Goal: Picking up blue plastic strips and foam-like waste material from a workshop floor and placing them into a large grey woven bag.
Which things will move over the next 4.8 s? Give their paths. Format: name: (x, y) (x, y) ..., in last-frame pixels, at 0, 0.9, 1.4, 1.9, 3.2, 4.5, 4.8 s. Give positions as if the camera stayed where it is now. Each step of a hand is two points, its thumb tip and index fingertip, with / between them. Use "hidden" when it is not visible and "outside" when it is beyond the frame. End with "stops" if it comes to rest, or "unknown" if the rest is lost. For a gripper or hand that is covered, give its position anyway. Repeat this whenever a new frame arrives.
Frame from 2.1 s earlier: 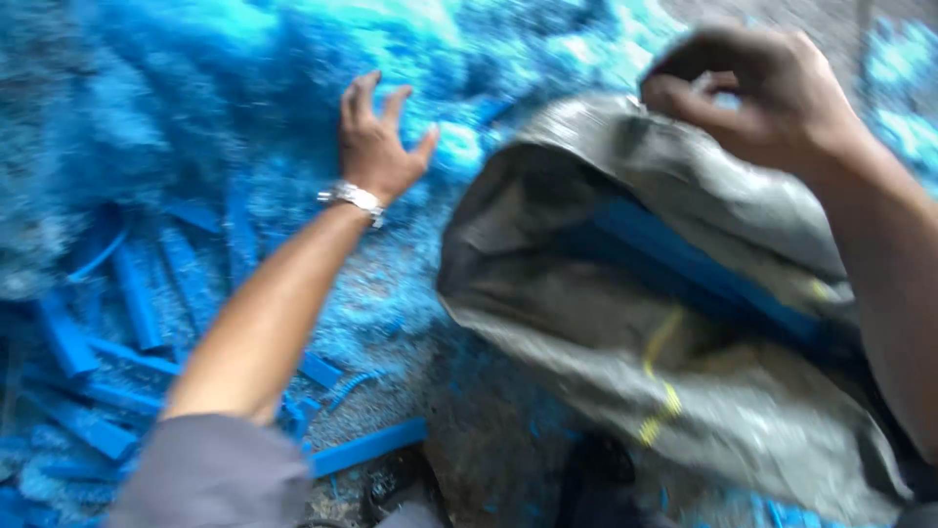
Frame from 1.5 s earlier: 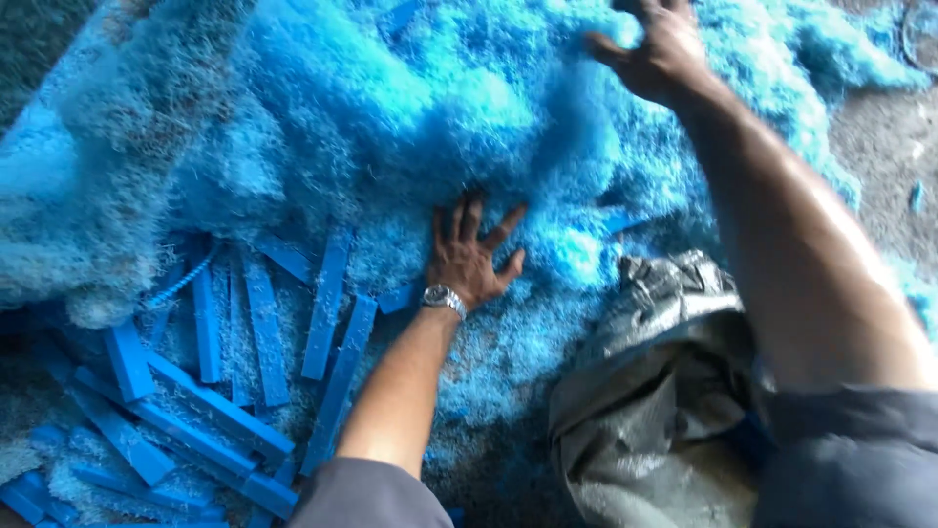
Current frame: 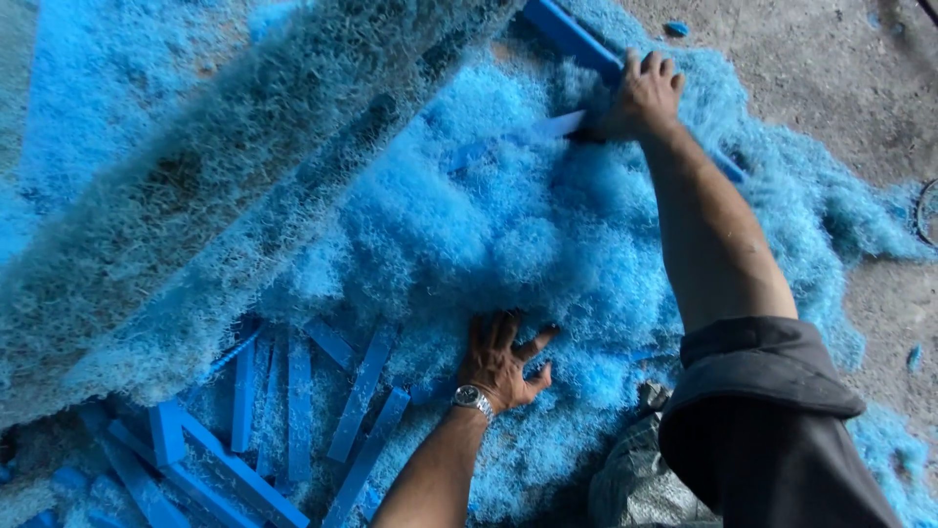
grey woven bag: (645, 472) (645, 472) (645, 472) (645, 472) (645, 472) outside outside
pair of long blue plastic strips: (601, 81) (619, 159) (743, 280) (690, 346) (455, 397) hidden (690, 494)
left hand: (548, 368)/(557, 328) (538, 365)/(546, 322) (541, 350)/(545, 308) (387, 390)/(409, 351) (427, 454)/(452, 444) outside/(582, 491) outside
right hand: (606, 106)/(634, 57) (628, 195)/(627, 162) (754, 343)/(770, 292) (792, 440)/(824, 396) (578, 390)/(580, 363) unknown

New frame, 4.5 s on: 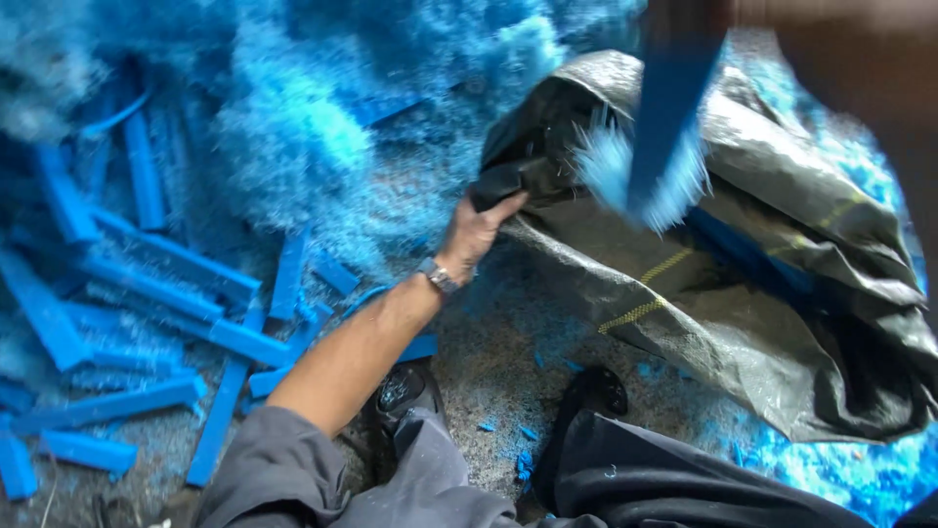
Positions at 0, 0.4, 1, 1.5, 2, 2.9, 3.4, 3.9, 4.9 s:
grey woven bag: (718, 257) (753, 235) (727, 203) (755, 209) (768, 221) (756, 230) (737, 203) (569, 228) (569, 228)
pair of long blue plastic strips: hidden (614, 141) (698, 211) (779, 169) (727, 194) (753, 292) (696, 251) hidden hidden
bunch of blue plastic bars: hidden hidden hidden hidden hidden hidden hidden (113, 312) (210, 325)
left hand: (524, 200)/(519, 183) (525, 190)/(540, 180) (506, 101)/(528, 87) (523, 174)/(539, 148) (530, 189)/(552, 171) (526, 192)/(544, 165) (494, 169)/(511, 141) (347, 239)/(327, 213) (273, 300)/(235, 277)

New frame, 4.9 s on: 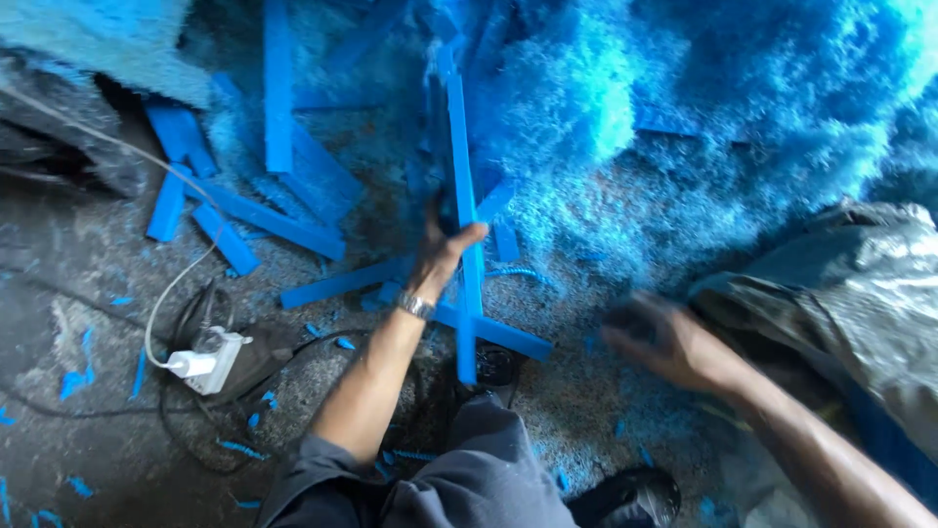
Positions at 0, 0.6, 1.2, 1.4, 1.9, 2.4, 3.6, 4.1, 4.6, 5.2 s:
grey woven bag: (828, 337) (828, 337) (828, 337) (828, 337) (828, 337) (828, 337) (828, 337) (828, 337) outside outside
bunch of blue plastic bars: (463, 220) (705, 193) (697, 295) (683, 262) (678, 306) (652, 314) (657, 334) (689, 451) (916, 492) (882, 493)
left hand: (487, 232)/(457, 193) (682, 311)/(694, 265) (668, 334)/(679, 263) (687, 314)/(678, 270) (543, 227)/(513, 191) (556, 318)/(552, 297) (651, 461)/(654, 421) (688, 350)/(680, 314) (791, 396)/(802, 380) (789, 409)/(817, 369)
right hand: (614, 344)/(625, 310) (697, 279)/(713, 230) (635, 337)/(681, 255) (633, 349)/(671, 265) (641, 331)/(644, 299) (636, 320)/(636, 305) (638, 344)/(606, 337) (678, 495)/(652, 431) outside/(933, 524) outside

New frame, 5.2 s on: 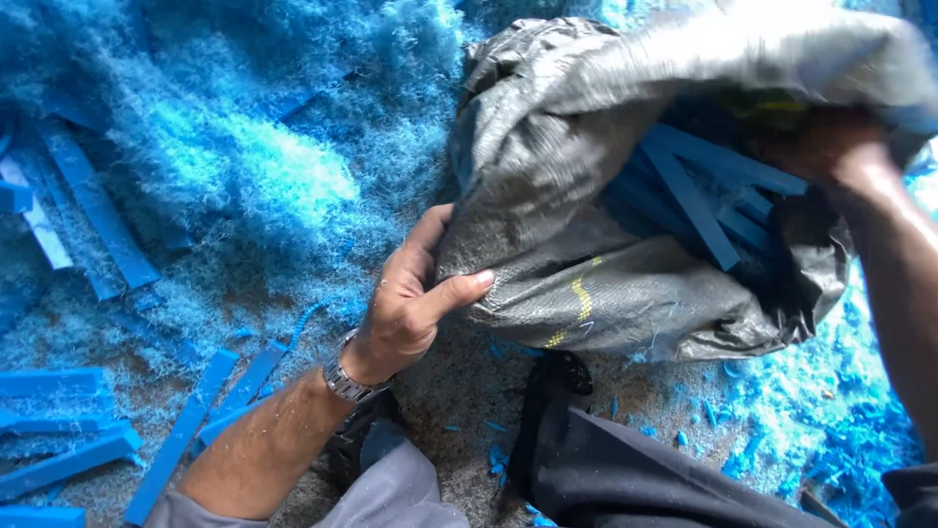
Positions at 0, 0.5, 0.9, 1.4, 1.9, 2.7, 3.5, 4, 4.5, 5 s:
grey woven bag: (667, 191) (480, 225) stops
bunch of short blue plastic strips: hidden hidden hidden hidden hidden hidden hidden hidden (265, 312) (312, 279)
long blue plastic strip: (51, 383) (51, 383) (51, 383) (51, 383) (51, 383) (51, 383) (51, 383) (51, 383) (51, 383) (117, 460)
left hand: (482, 281)/(486, 219) (261, 275)/(245, 250) outside (110, 366)/(14, 401) outside (17, 440)/(62, 422) outside outside (319, 379)/(305, 379) (69, 453)/outside

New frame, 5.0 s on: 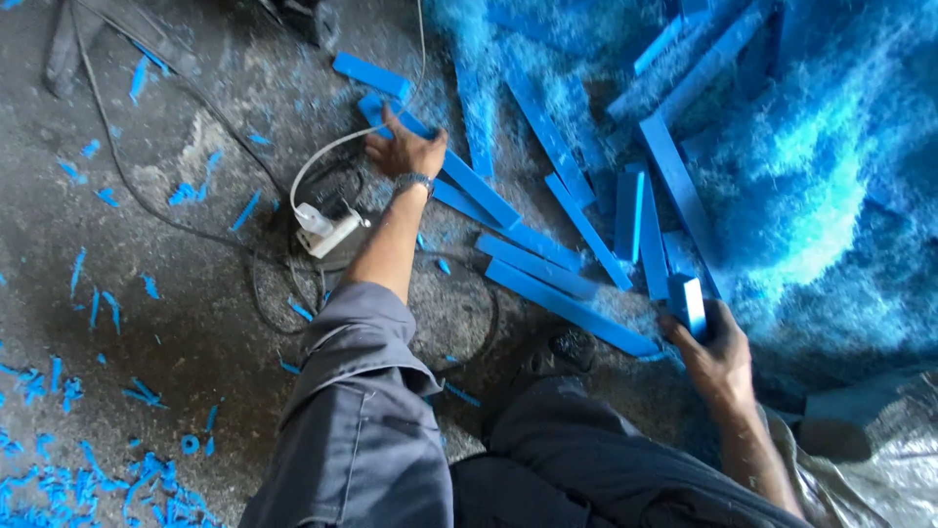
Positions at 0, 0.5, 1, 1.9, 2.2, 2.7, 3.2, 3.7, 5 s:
bunch of short blue plastic strips: (686, 305) (679, 305) (729, 347) (695, 349) (714, 372) (740, 385) (714, 390) (715, 366) (821, 410)
wide blue plastic strip: (677, 191) (677, 191) (677, 191) (677, 191) (677, 191) (677, 191) (677, 191) (677, 191) (677, 257)
long blue plastic strip: (457, 169) (479, 257) stops
short blue plastic strip: (372, 76) (372, 76) (372, 76) (838, 318) (896, 372) outside (915, 400) hidden hidden
left hand: (449, 129)/(379, 104) (603, 245)/(578, 213) (502, 155)/(495, 135) (693, 336)/(679, 307) (708, 389)/(716, 347) (642, 266)/(610, 206) (688, 353)/(685, 316) (739, 353)/(716, 314) (644, 270)/(677, 269)
right hand: (664, 324)/(686, 312) (671, 304)/(674, 291) (717, 331)/(706, 314) (719, 351)/(684, 327) (706, 361)/(697, 344) (740, 371)/(723, 347) (721, 369)/(709, 354) (720, 397)/(710, 348) (838, 433)/(806, 368)

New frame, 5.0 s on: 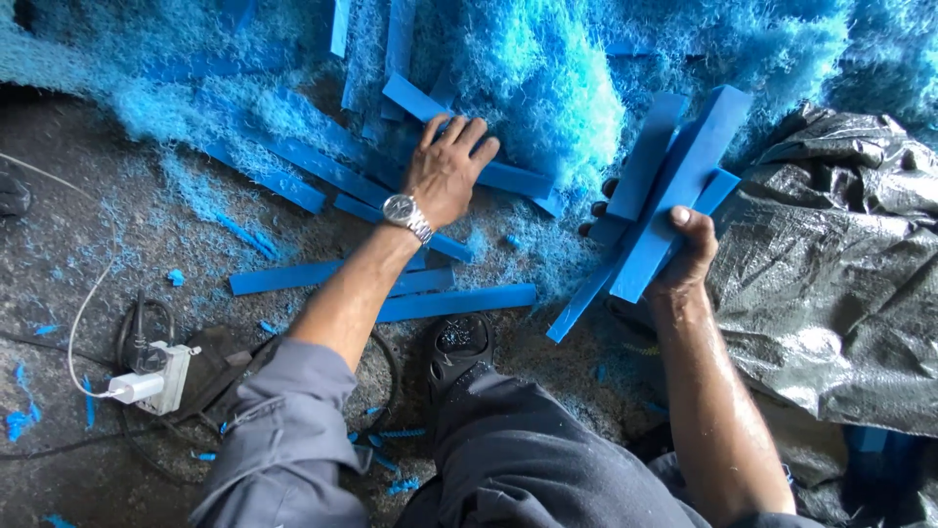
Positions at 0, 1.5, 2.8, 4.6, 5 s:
grey woven bag: (828, 286) (828, 286) outside (838, 311) (838, 311)
bunch of short blue plastic strips: (663, 198) outside outside (892, 333) hidden
left hand: (465, 172)/(487, 151) outside outside (908, 91)/(905, 59) (514, 295)/(504, 272)
right hand: (677, 214)/(639, 162) outside outside (896, 393)/outside unknown

